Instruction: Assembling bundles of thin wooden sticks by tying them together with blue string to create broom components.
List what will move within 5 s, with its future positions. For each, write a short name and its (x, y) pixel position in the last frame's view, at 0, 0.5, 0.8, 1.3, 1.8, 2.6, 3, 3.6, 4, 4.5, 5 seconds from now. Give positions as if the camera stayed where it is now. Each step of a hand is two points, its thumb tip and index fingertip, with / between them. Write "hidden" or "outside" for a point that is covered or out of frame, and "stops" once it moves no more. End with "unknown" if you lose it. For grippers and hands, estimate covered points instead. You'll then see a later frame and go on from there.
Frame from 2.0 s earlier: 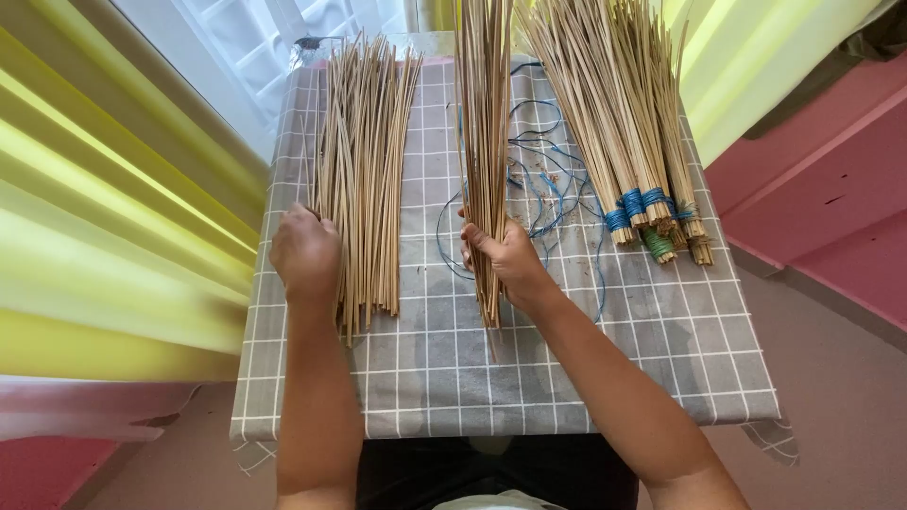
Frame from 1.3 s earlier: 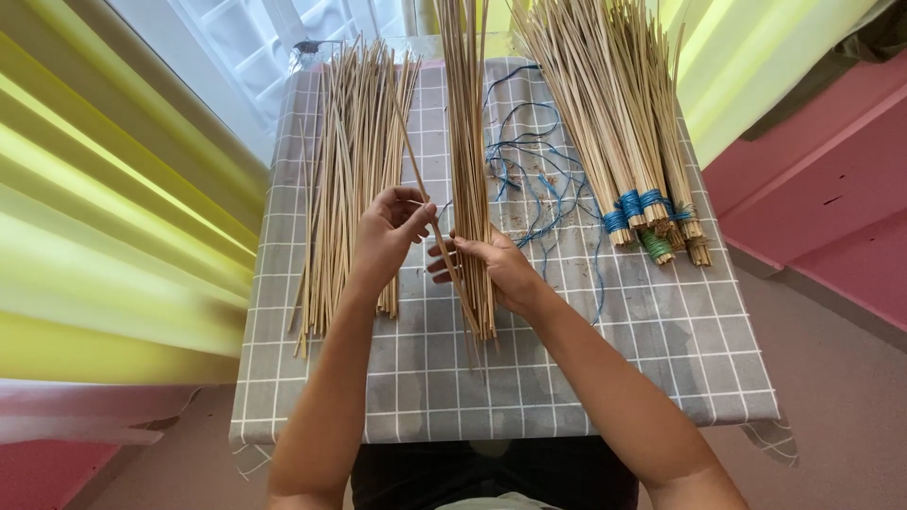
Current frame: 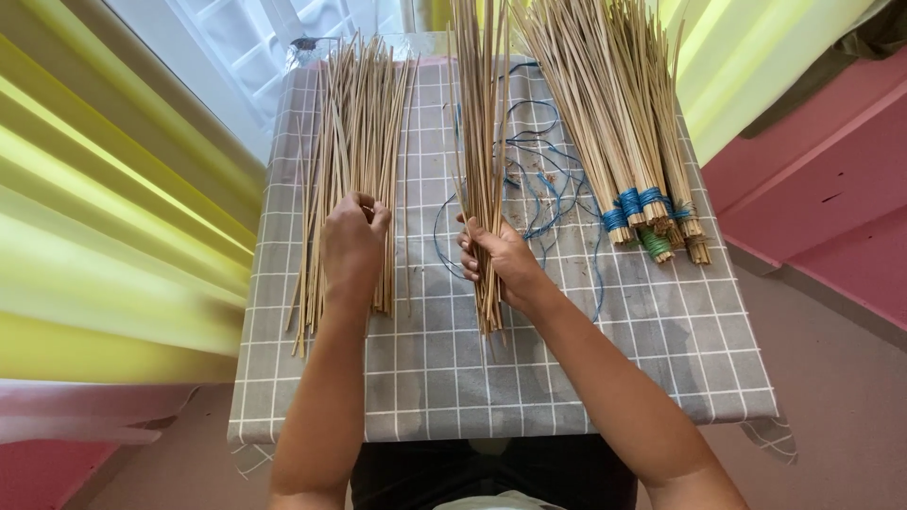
bundle of thin wooden sticks: (482, 149) (484, 151) (462, 152) (449, 152) (476, 153) (277, 109) (335, 122) (336, 123) (405, 125) (353, 113) (348, 120)
single thin wooden stick: (374, 177) (416, 165) (414, 162) (424, 146) hidden hidden hidden hidden hidden hidden hidden
left hand: (381, 207)/(375, 211) (430, 209)/(427, 206) (435, 207)/(433, 203) (433, 202)/(437, 206) (428, 207)/(417, 202) (358, 130)/(367, 186) (432, 196)/(432, 218) (422, 200)/(435, 218) (493, 227)/(482, 233) (456, 183)/(448, 227) (444, 208)/(436, 244)
right hand: (468, 219)/(461, 221) (478, 205)/(463, 225) (447, 228)/(450, 235) (449, 230)/(454, 243) (455, 219)/(452, 237) (509, 198)/(471, 215) (512, 192)/(481, 213) (444, 298)/(418, 242) (431, 300)/(442, 311) (443, 290)/(427, 242) (472, 222)/(453, 209)

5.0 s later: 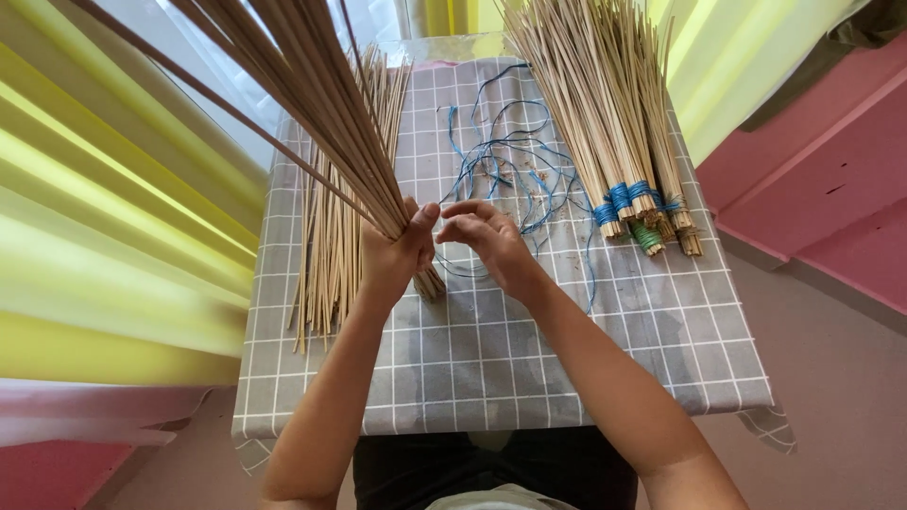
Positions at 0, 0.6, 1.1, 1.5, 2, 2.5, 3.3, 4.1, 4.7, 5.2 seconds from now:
bundle of thin wooden sticks: (337, 120) (256, 127) (280, 120) (392, 90) (327, 228) (327, 238) (309, 248) (294, 253) (317, 281) (321, 270)
blue string: (461, 266) (461, 266) (461, 266) (461, 266) (461, 266) (461, 266) (461, 266) (461, 266) (467, 233) (471, 223)
left hand: (432, 202)/(425, 238) (396, 167)/(406, 205) (408, 160)/(421, 177) (468, 245)/(489, 225) (463, 236)/(473, 209) (461, 246)/(463, 223) (440, 226)/(430, 229) (431, 207)/(427, 212) (440, 215)/(435, 206) (425, 195)/(418, 181)
right hand: (462, 217)/(444, 206) (418, 271)/(434, 258) (447, 252)/(459, 260) (483, 224)/(493, 238) (480, 228)/(492, 239) (476, 223)/(491, 241) (520, 186)/(508, 161) (495, 191)/(496, 195) (462, 233)/(475, 231) (502, 192)/(510, 180)

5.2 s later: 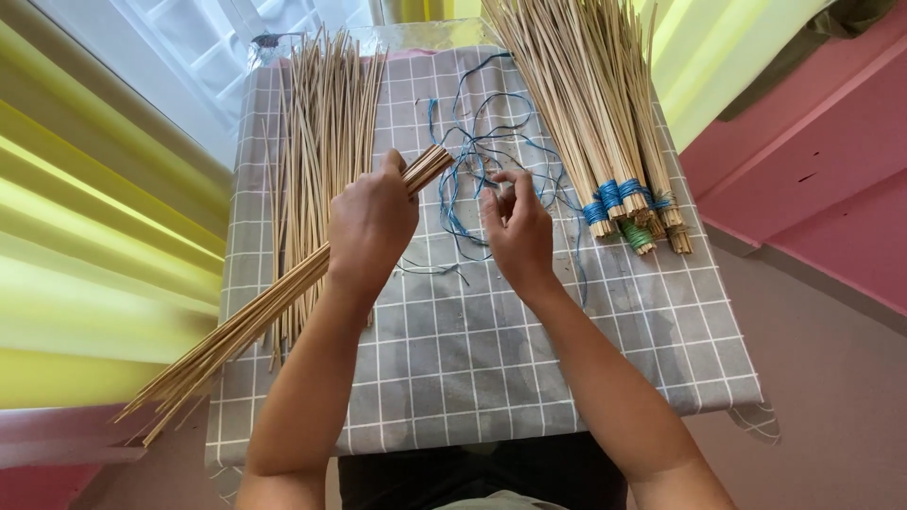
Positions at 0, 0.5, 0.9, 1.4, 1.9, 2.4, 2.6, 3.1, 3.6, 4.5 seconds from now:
bundle of thin wooden sticks: (295, 283) (307, 286) (257, 290) (212, 296) (193, 297) (236, 287) (254, 287) (257, 289) (252, 290) (234, 295)
blue string: (461, 234) (459, 252) (474, 240) (454, 218) (453, 217) (465, 249) (478, 273) (471, 268) (440, 248) (423, 242)
left hand: (406, 198)/(398, 183) (442, 235)/(440, 221) (406, 240)/(405, 235) (362, 231)/(356, 222) (336, 220)/(332, 207) (394, 245)/(405, 228) (412, 249)/(417, 247) (409, 251)/(412, 249) (412, 248)/(409, 242) (397, 247)/(383, 245)
right hand: (489, 193)/(496, 180) (474, 201)/(468, 193) (520, 173)/(516, 159) (520, 177)/(522, 158) (495, 218)/(501, 142) (482, 200)/(456, 192) (446, 250)/(433, 233) (426, 249)/(436, 238) (428, 244)/(437, 245) (435, 245)/(427, 237)

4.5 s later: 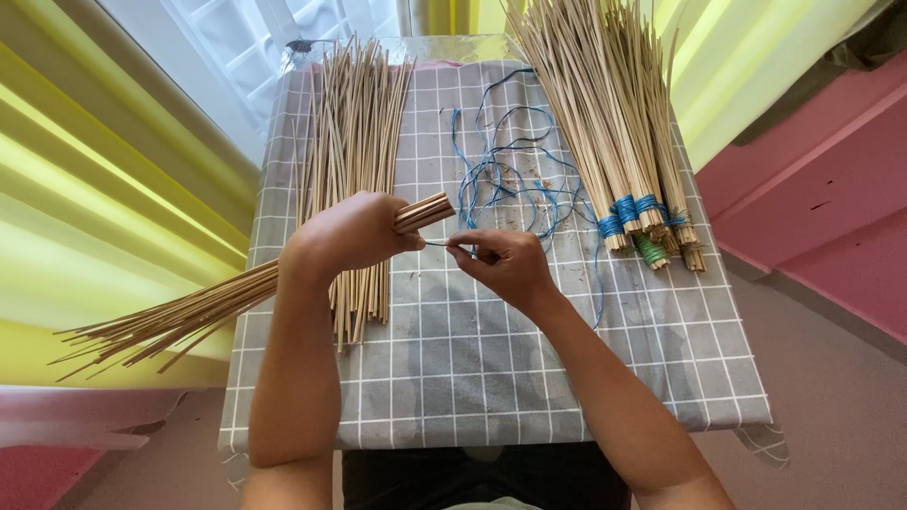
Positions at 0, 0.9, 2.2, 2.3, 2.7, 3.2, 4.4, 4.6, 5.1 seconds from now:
bundle of thin wooden sticks: (262, 283) (278, 278) (306, 280) (316, 282) (328, 282) (308, 284) (328, 285) (328, 285) (313, 292)
blue string: (445, 244) (474, 271) (488, 262) (471, 230) (463, 225) (448, 215) (466, 216) (459, 217) (462, 227)
left hand: (420, 247)/(406, 245) (425, 258)/(423, 260) (484, 274)/(465, 226) (495, 281)/(475, 220) (502, 276)/(492, 205) (479, 241)/(459, 233) (500, 269)/(483, 209) (497, 268)/(489, 206) (478, 237)/(445, 244)
right hand: (457, 247)/(450, 239) (492, 215)/(471, 209) (501, 206)/(495, 199) (488, 219)/(482, 215) (467, 243)/(464, 232) (472, 233)/(466, 224) (479, 231)/(477, 226) (473, 244)/(471, 233) (473, 233)/(468, 230)

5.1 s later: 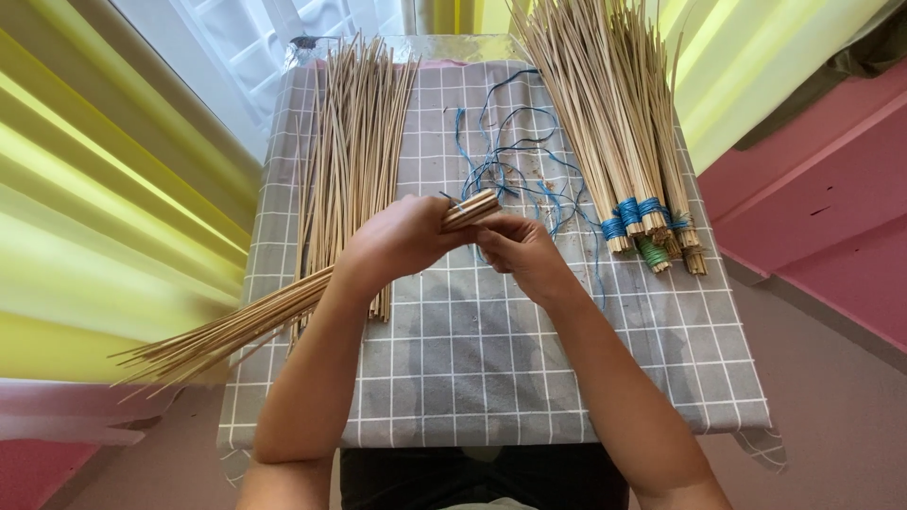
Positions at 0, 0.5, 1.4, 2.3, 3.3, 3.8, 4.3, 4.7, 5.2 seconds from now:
bundle of thin wooden sticks: (315, 289) (270, 292) (286, 280) (298, 301) (275, 296) (273, 299) (294, 317) (266, 321) (284, 324)
blue string: (465, 227) (470, 234) (441, 217) (473, 244) (424, 205) (441, 223) (476, 260) (464, 258) (465, 253)
left hand: (481, 237)/(448, 244) (476, 267)/(448, 257) (464, 247)/(426, 250) (496, 272)/(454, 269) (455, 229)/(419, 240) (465, 252)/(426, 253) (501, 297)/(463, 290) (484, 287)/(447, 284) (499, 275)/(447, 283)
right hand: (476, 233)/(471, 230) (476, 230)/(472, 224) (451, 207)/(447, 200) (471, 216)/(464, 222) (450, 229)/(444, 224) (454, 232)/(454, 240) (465, 215)/(458, 210) (494, 229)/(488, 229) (446, 225)/(440, 218)

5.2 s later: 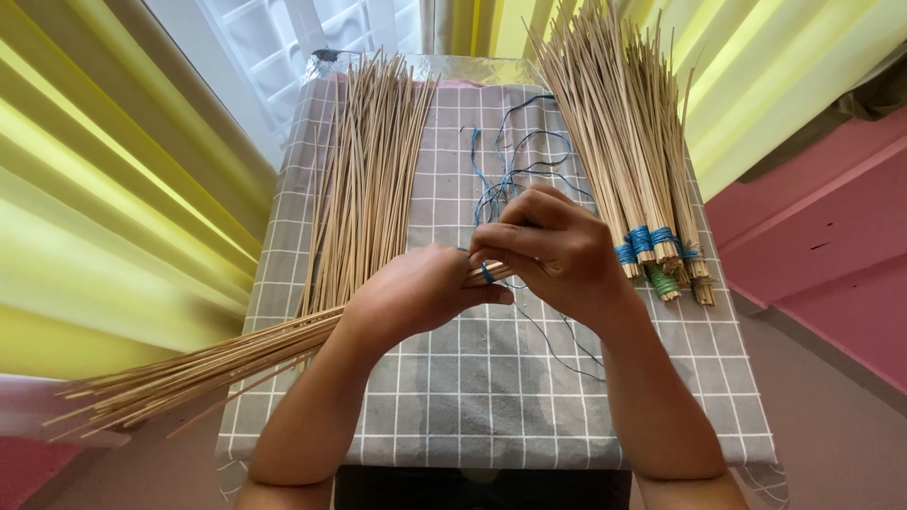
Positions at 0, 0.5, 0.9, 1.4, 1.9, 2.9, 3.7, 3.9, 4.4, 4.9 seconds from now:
bundle of thin wooden sticks: (300, 336) (327, 333) (325, 327) (269, 308) (306, 322) (288, 323) (264, 311) (279, 327) (303, 324) (262, 312)
blue string: (486, 273) (500, 289) (495, 284) (416, 204) (493, 284) (477, 264) (432, 229) (465, 253) (490, 290) (425, 221)
left hand: (517, 298)/(463, 301) (530, 330)/(475, 326) (524, 322)/(478, 304) (451, 227)/(403, 237) (511, 320)/(474, 310) (495, 298)/(458, 291) (459, 255)/(412, 261) (489, 282)/(447, 281) (508, 321)/(463, 315) (453, 245)/(409, 260)
right hand: (470, 246)/(466, 239) (486, 243)/(489, 231) (480, 243)/(477, 233) (470, 241)/(460, 239) (494, 255)/(488, 254) (488, 246)/(481, 245) (469, 262)/(466, 263) (482, 250)/(476, 254) (487, 266)/(490, 263) (463, 256)/(449, 251)

